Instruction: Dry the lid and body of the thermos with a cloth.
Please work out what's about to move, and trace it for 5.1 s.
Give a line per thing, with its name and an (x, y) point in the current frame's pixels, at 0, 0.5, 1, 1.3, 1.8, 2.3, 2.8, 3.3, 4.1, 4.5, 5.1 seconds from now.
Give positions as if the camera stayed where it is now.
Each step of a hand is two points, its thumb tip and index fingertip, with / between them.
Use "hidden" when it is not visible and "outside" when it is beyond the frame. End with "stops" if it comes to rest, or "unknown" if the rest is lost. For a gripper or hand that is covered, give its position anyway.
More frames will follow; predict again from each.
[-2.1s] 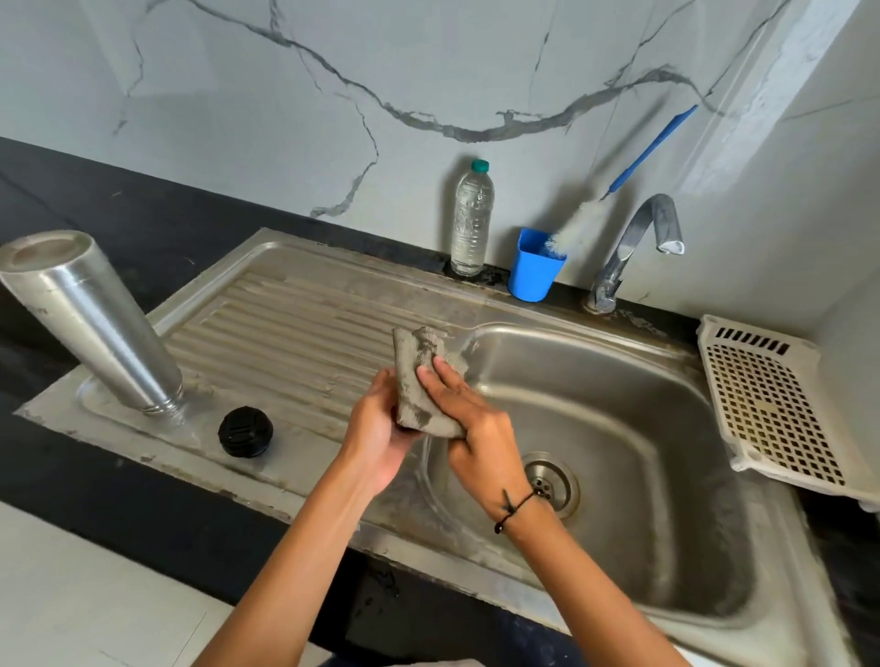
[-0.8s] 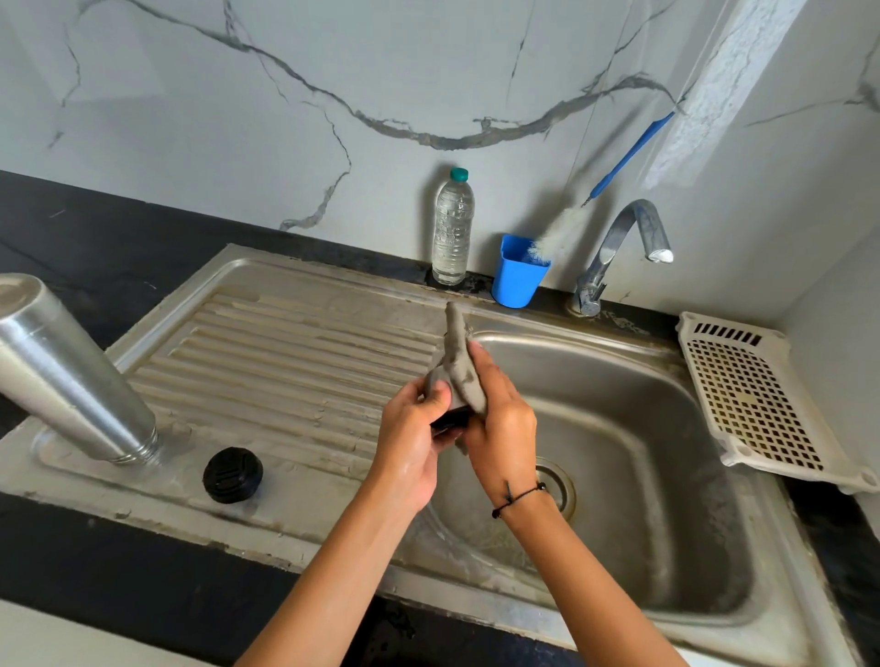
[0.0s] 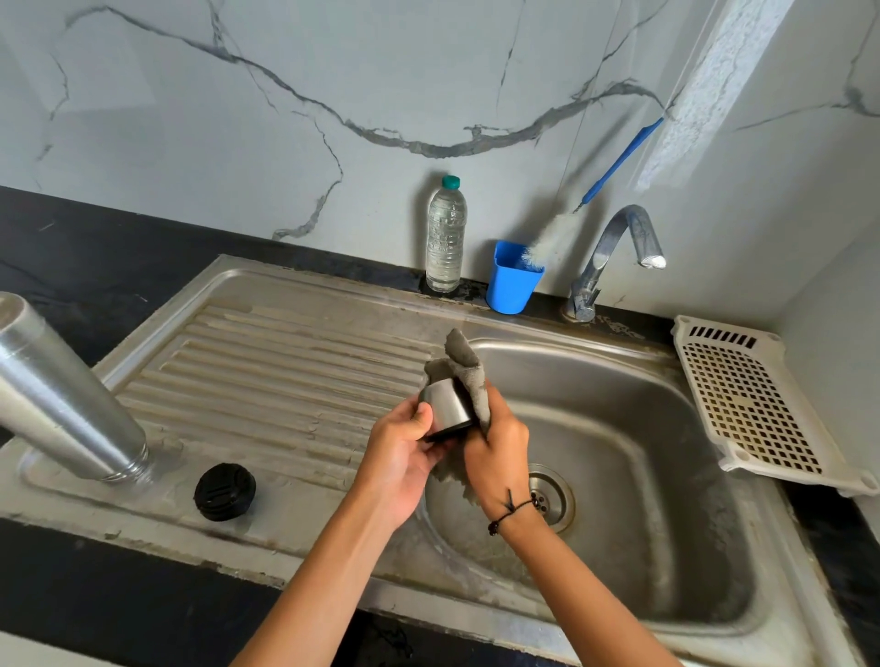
grey cloth: (466, 369) (465, 372) (447, 372) (480, 367) (477, 362) (476, 366) (454, 356) (465, 353) (455, 337) (487, 342) (457, 397)
small steel thermos cup lid: (447, 408) (440, 398) (429, 396) (466, 402) (460, 397) (456, 408) (442, 397) (440, 378) (432, 365) (460, 364) (427, 379)
left hand: (433, 402)/(451, 389) (460, 405)/(465, 394) (450, 405)/(447, 389) (467, 409)/(466, 388) (480, 401)/(469, 390) (471, 409)/(464, 399) (460, 387)/(459, 393) (452, 374)/(435, 376) (460, 363)/(462, 361) (465, 371)/(462, 380) (447, 409)/(419, 354)
right hand: (471, 421)/(463, 374) (467, 408)/(469, 365) (466, 403)/(463, 352) (470, 416)/(464, 394) (472, 412)/(462, 389) (473, 415)/(472, 377) (457, 395)/(456, 351) (455, 379)/(456, 352) (461, 373)/(454, 330) (472, 378)/(466, 354) (459, 432)/(429, 359)

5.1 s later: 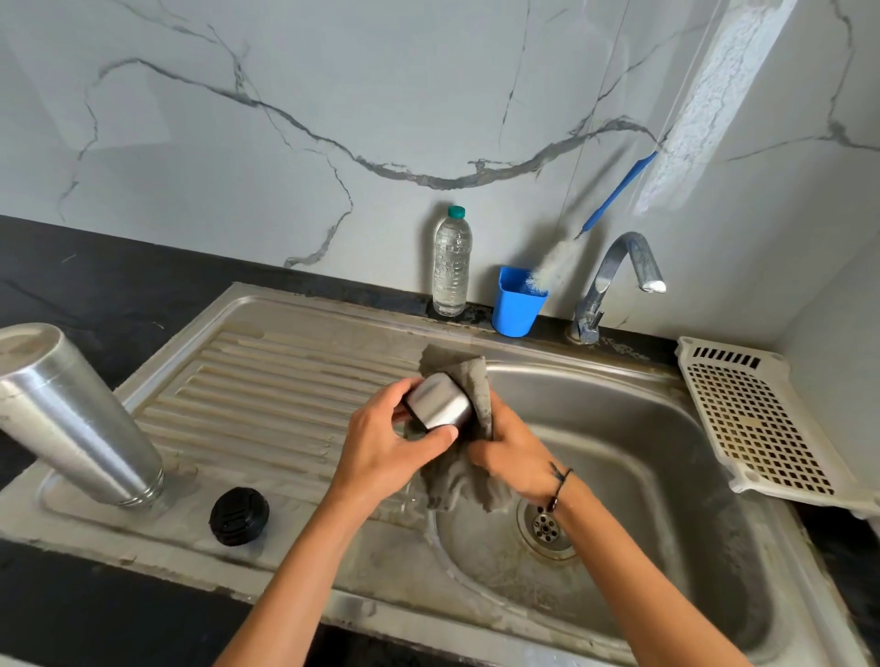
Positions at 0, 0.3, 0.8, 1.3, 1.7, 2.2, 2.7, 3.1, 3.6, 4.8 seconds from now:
grey cloth: (467, 419) (466, 455) (421, 403) (408, 463) (440, 450) (427, 463) (370, 462) (374, 462) (480, 427) (482, 455)
small steel thermos cup lid: (439, 402) (436, 431) (416, 440) (351, 447) (358, 463) (352, 466) stops
black thermos stopper: (239, 516) (239, 516) (239, 516) (239, 516) (239, 516) (239, 516) (239, 516) (258, 491) (450, 401) (456, 432)
left hand: (458, 431)/(430, 378) (454, 462)/(426, 401) (434, 456)/(409, 403) (385, 457)/(335, 409) (385, 480)/(343, 437) (377, 484)/(331, 434) (286, 505)/(227, 457) (274, 480)/(233, 456) (473, 404)/(482, 375) (445, 424)/(463, 401)
right hand: (470, 454)/(440, 383) (456, 439)/(425, 404) (419, 399)/(401, 397) (413, 398)/(389, 417) (461, 380)/(433, 398) (444, 452)/(426, 426) (392, 446)/(362, 418) (398, 447)/(370, 417) (498, 450)/(466, 381) (494, 457)/(460, 397)

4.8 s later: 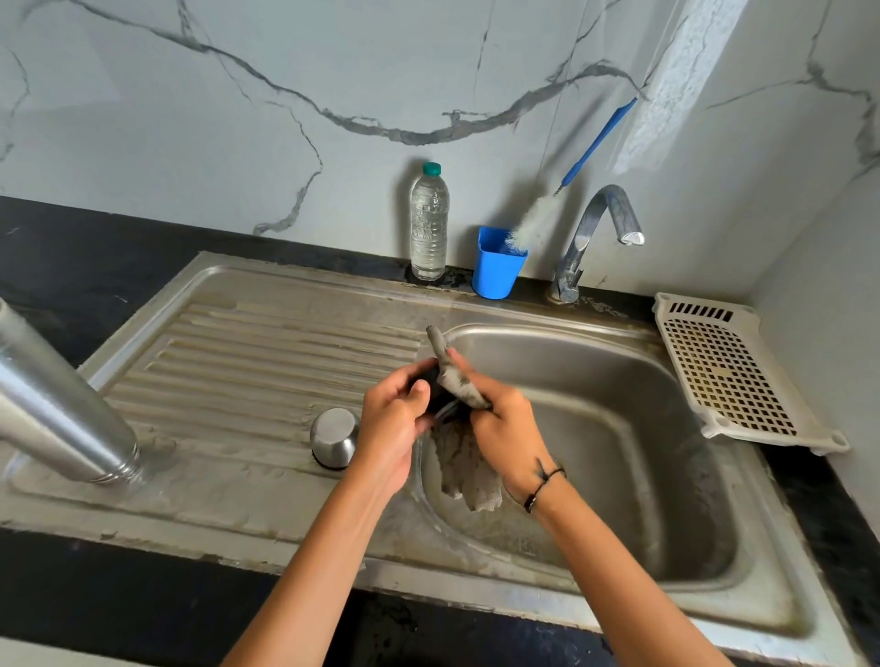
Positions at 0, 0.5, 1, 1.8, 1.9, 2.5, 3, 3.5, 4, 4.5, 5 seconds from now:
grey cloth: (463, 413) (457, 390) (473, 384) (473, 375) (473, 376) (477, 398) (485, 439) (478, 437) (480, 434) (471, 420) (493, 421)
black thermos stopper: (437, 391) (436, 385) (452, 381) (450, 383) (452, 381) (455, 377) (462, 399) (466, 388) (464, 380) (441, 372) (483, 376)
left hand: (426, 384)/(443, 360) (437, 371)/(451, 370) (445, 371)/(459, 354) (445, 370)/(459, 363) (443, 367)/(459, 357) (464, 384)/(467, 354) (469, 409)/(467, 365) (464, 398)/(469, 360) (467, 378)/(467, 355) (452, 363)/(461, 353) (503, 384)/(479, 368)
right hand: (476, 414)/(441, 357) (477, 416)/(451, 349) (483, 403)/(456, 339) (479, 409)/(477, 333) (477, 404)/(471, 332) (489, 418)/(471, 347) (496, 418)/(460, 355) (491, 421)/(461, 378) (483, 418)/(467, 371) (473, 371)/(449, 349) (502, 347)/(489, 325)

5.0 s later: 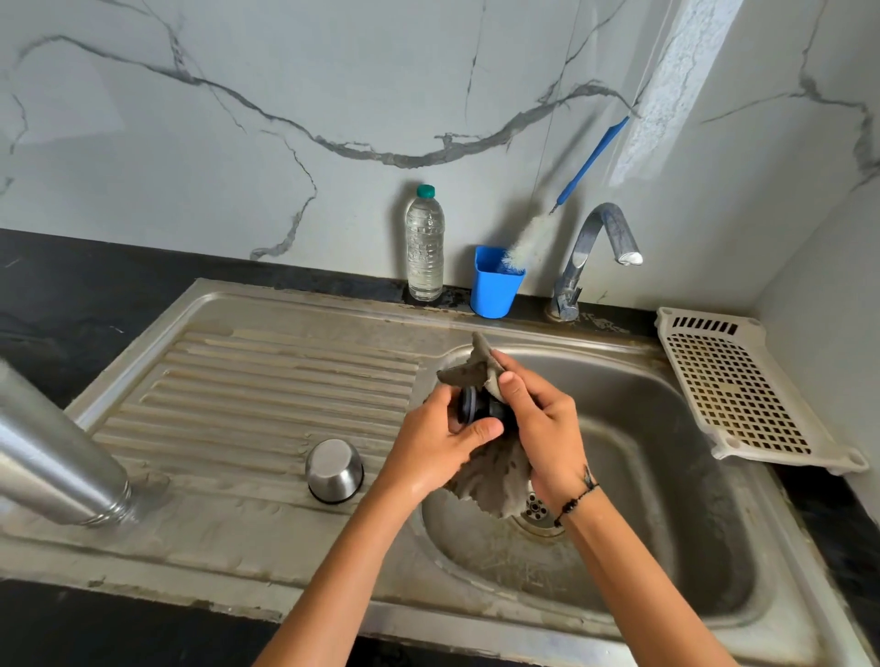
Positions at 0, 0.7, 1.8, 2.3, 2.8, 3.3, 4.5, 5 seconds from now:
grey cloth: (492, 454) (493, 473) (492, 483) (472, 395) (468, 449) (366, 477) (260, 460) (193, 482)
black thermos stopper: (480, 408) (487, 416) (485, 437) (466, 421) (459, 414) (340, 437) (275, 503) (274, 510)
left hand: (501, 414)/(477, 396) (479, 423)/(481, 384) (490, 442)/(479, 422) (480, 433)/(487, 423) (457, 425)/(456, 411) (359, 462)/(340, 401) (292, 507)/(225, 454) (74, 451)/outside
right hand: (500, 375)/(486, 353) (501, 376)/(470, 390) (502, 394)/(478, 395) (470, 397)/(461, 364) (460, 373)/(452, 374) (320, 379)/(329, 371) (233, 382)/(239, 364) (158, 396)/(166, 376)

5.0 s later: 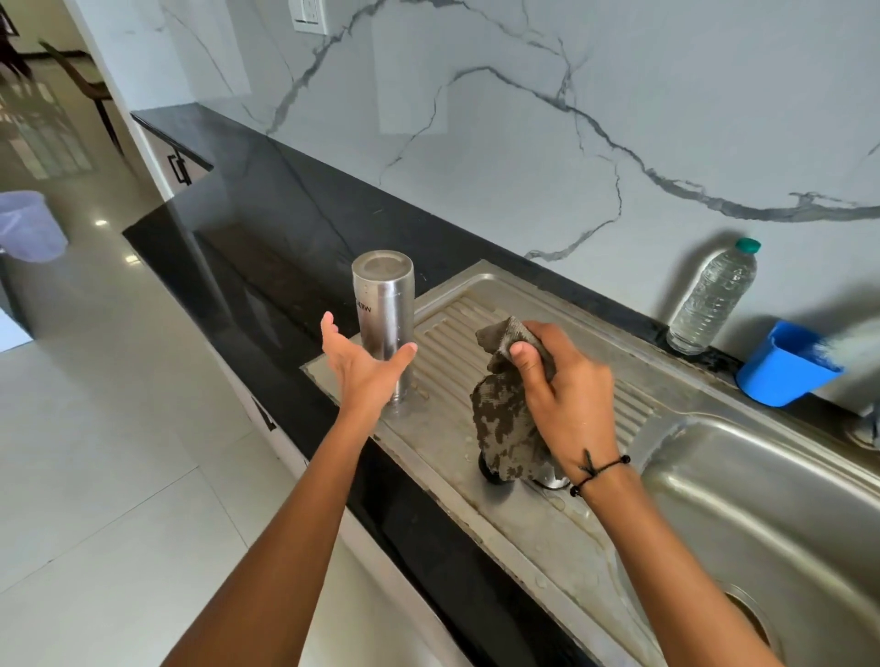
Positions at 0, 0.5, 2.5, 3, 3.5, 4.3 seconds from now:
grey cloth: (507, 406) (586, 389) (779, 341) (782, 398) (762, 428) (752, 398)
steel thermos body: (385, 319) (447, 313) hidden (717, 483) (702, 476) (713, 471)
left hand: (414, 348)/(330, 309) (469, 302)/(442, 276) unknown
right hand: (519, 336)/(517, 324) (626, 316)/(623, 299) (753, 372)/(739, 339) (767, 413)/(765, 372) (737, 457)/(737, 411) (757, 411)/(770, 391)

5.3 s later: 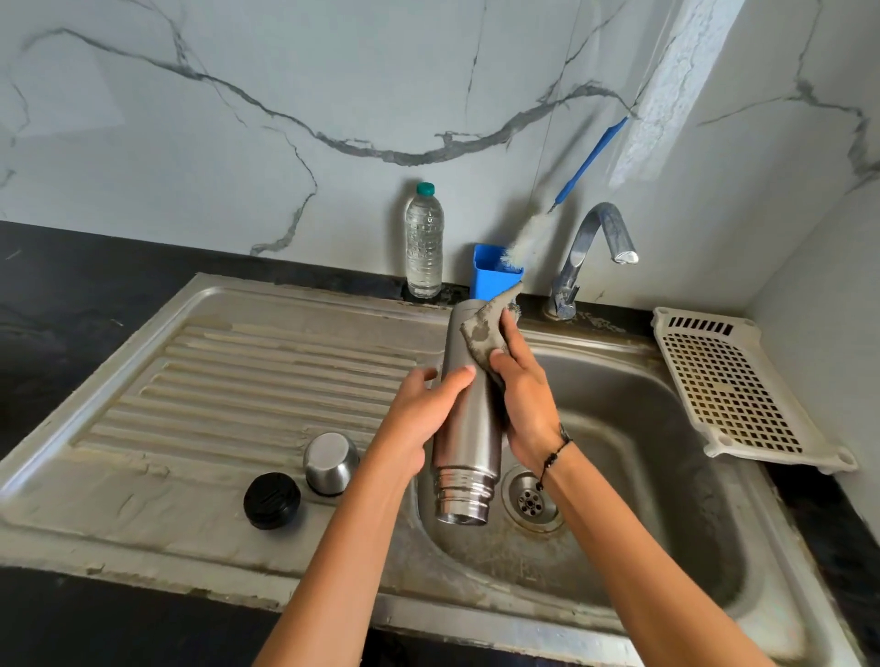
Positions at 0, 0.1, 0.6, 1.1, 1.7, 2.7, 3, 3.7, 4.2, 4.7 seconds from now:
grey cloth: (487, 330) (485, 335) (466, 399) (487, 323) (479, 365) (473, 418) (496, 376) (466, 357) (426, 368) (317, 351)
steel thermos body: (470, 410) (472, 417) (447, 409) (469, 397) (458, 428) (452, 422) (472, 425) (474, 466) (392, 447) (262, 360)
left hand: (475, 364)/(460, 376) (499, 396)/(467, 382) (447, 369)/(457, 387) (453, 365)/(470, 374) (484, 389)/(463, 389) (461, 386)/(468, 405) (484, 396)/(480, 402) (483, 424)/(491, 447) (402, 422)/(430, 433) (246, 357)/(285, 365)
right hand: (487, 351)/(496, 305) (491, 356)/(495, 311) (474, 435)/(462, 381) (489, 350)/(492, 298) (479, 406)/(476, 361) (471, 465)/(465, 408) (498, 401)/(499, 351) (502, 343)/(497, 365) (469, 411)/(438, 366) (320, 377)/(281, 326)

